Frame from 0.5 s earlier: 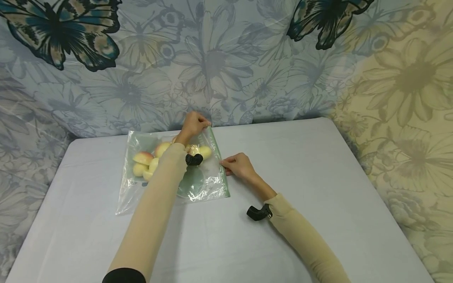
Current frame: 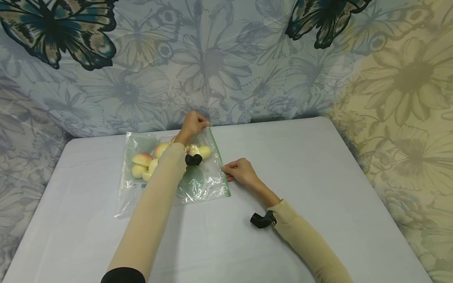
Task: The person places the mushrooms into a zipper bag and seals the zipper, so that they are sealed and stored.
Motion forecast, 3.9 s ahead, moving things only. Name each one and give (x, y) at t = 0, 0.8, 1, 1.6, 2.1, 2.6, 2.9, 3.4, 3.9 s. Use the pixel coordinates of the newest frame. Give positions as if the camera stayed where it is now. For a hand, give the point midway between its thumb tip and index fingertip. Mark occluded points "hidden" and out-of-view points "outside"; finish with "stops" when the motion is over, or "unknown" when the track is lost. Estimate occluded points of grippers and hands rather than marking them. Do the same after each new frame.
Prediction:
left hand: (214, 124) (213, 123) (213, 123) (215, 122) (220, 120) (219, 117) (214, 123) (184, 139) unknown
right hand: (229, 170) (231, 176) (231, 177) (234, 185) (239, 193) (239, 176) (232, 155) (229, 155) unknown

